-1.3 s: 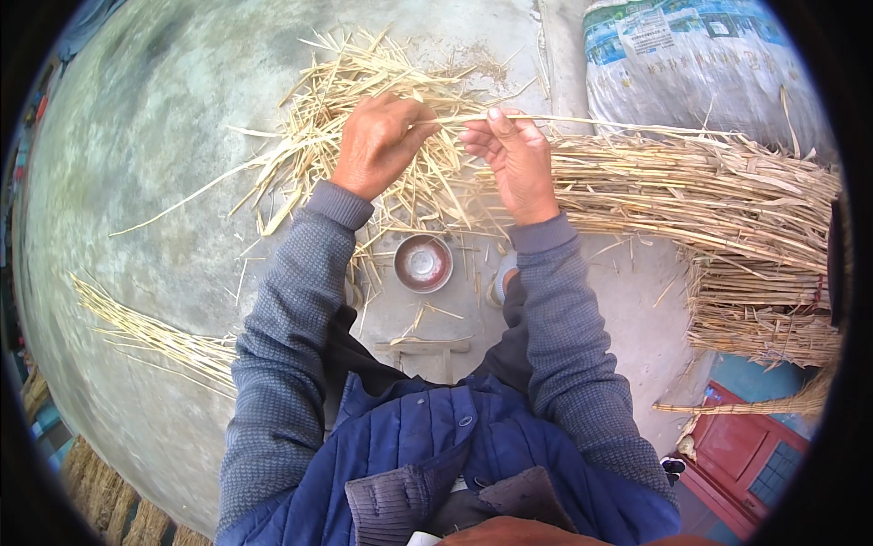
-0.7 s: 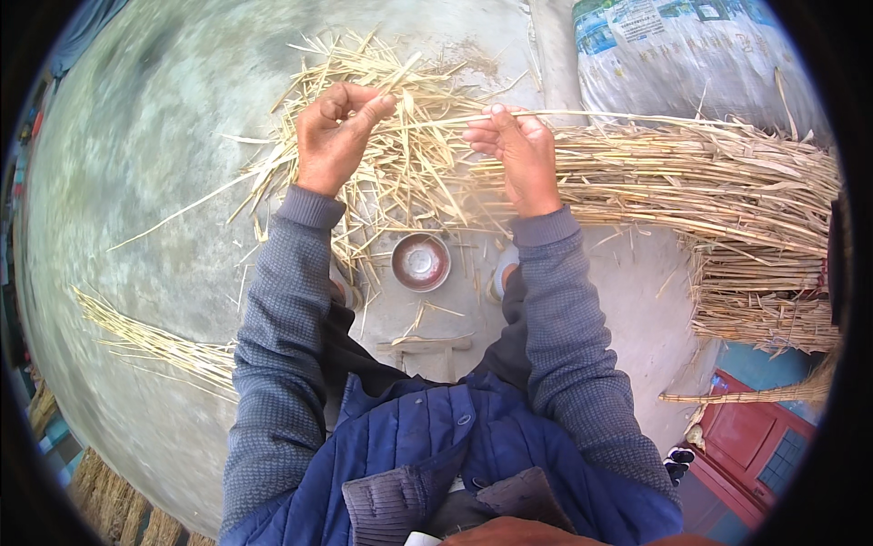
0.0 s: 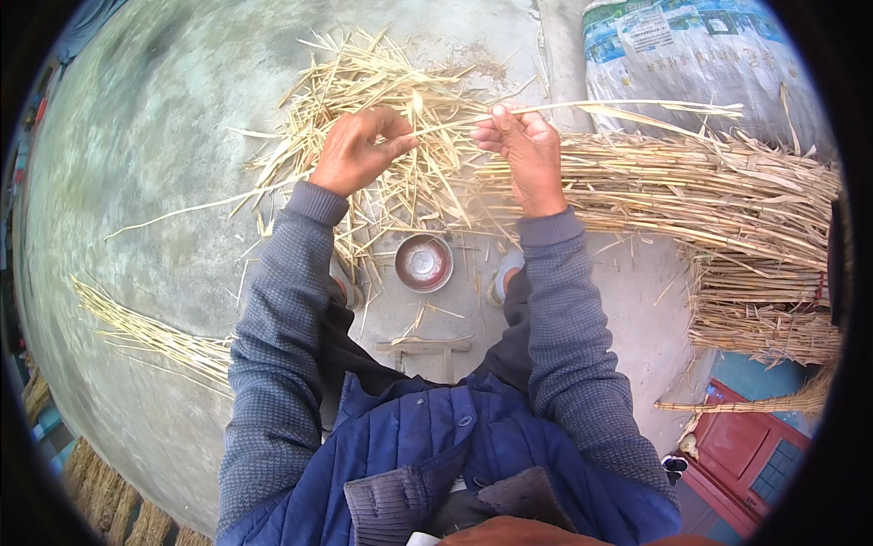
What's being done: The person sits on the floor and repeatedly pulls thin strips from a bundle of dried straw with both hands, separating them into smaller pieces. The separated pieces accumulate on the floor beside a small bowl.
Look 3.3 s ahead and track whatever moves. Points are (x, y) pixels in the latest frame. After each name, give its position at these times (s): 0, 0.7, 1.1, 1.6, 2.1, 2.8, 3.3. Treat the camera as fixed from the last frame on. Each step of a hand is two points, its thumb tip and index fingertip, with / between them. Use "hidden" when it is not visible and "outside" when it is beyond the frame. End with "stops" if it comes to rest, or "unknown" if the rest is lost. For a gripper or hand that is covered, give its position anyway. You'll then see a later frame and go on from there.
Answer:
left hand: (417, 140)/(404, 134) (370, 93)/(356, 86) (437, 133)/(427, 126) (402, 134)/(388, 132) (446, 125)/(440, 121) (393, 139)/(379, 134) (418, 154)/(397, 149)
right hand: (498, 106)/(491, 113) (496, 113)/(489, 121) (485, 114)/(478, 118) (514, 111)/(505, 109) (498, 122)/(486, 125) (517, 108)/(512, 108) (477, 130)/(483, 125)

